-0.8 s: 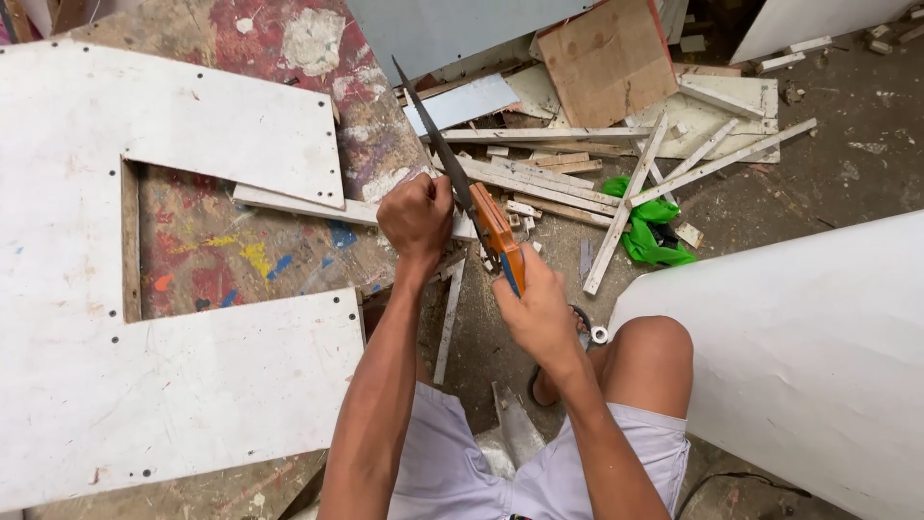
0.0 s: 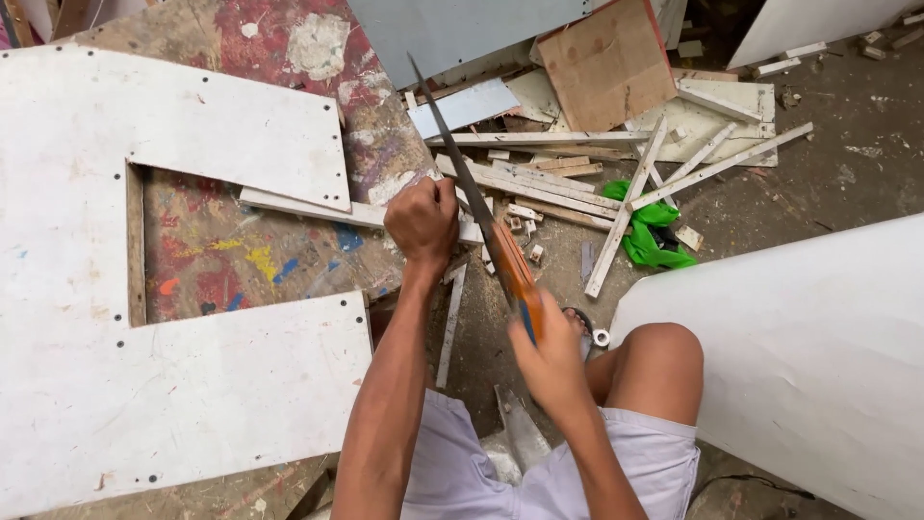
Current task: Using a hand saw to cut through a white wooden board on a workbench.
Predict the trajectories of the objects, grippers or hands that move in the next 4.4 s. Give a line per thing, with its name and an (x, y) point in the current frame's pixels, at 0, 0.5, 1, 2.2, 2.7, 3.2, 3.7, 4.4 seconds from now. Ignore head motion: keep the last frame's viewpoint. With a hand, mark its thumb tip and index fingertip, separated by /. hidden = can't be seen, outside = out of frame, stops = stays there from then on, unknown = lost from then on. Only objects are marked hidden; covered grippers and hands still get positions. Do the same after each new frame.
hand saw with orange handle: (484, 220) (476, 212) (482, 221) (520, 327) (489, 225) (470, 181) (518, 307) (493, 250)
right hand: (523, 326)/(517, 324) (513, 320)/(517, 327) (519, 337)/(519, 339) (554, 426)/(551, 398) (522, 335)/(523, 343) (497, 283)/(492, 280) (556, 415)/(553, 397) (525, 359)/(526, 358)

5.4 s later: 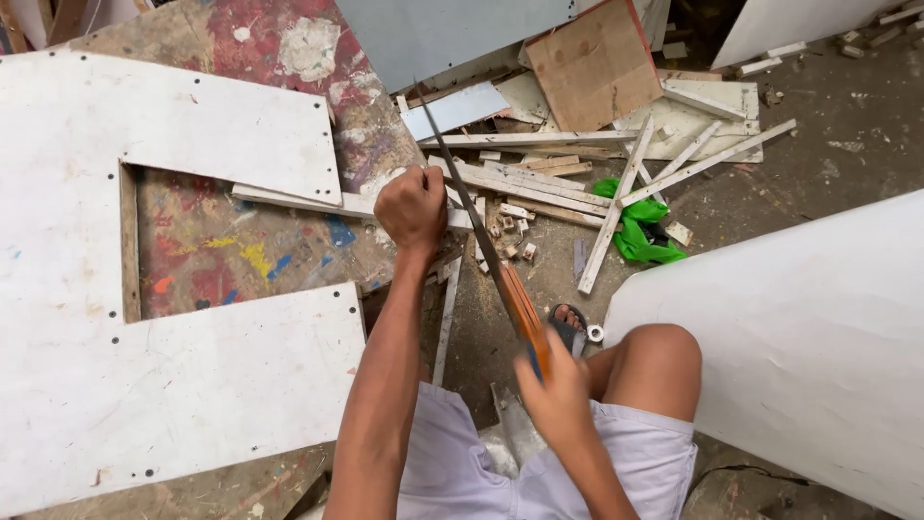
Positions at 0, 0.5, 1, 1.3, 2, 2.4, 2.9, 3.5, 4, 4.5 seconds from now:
hand saw with orange handle: (488, 251) (456, 182) (509, 285) (499, 310) (569, 280) (489, 292) (479, 299) (484, 295) (511, 288) (505, 282)
narrow white wooden board: (351, 205) (354, 211) (351, 204) (355, 209) (346, 225) (344, 219) (344, 221) (342, 221) (344, 214) (343, 212)
left hand: (426, 173)/(426, 198) (430, 170)/(429, 200) (426, 168)/(429, 196) (424, 184)/(423, 215) (427, 214)/(420, 220) (420, 210)/(415, 207) (414, 213)/(413, 213) (413, 216)/(412, 215) (426, 175)/(418, 176) (422, 169)/(421, 183)
right hand: (523, 359)/(522, 347) (486, 278)/(484, 280) (540, 365)/(544, 367) (515, 361)/(518, 362) (540, 375)/(544, 378) (508, 396)/(512, 397) (512, 406)/(515, 406) (519, 397)/(524, 400) (525, 396)/(528, 401) (541, 381)/(537, 382)

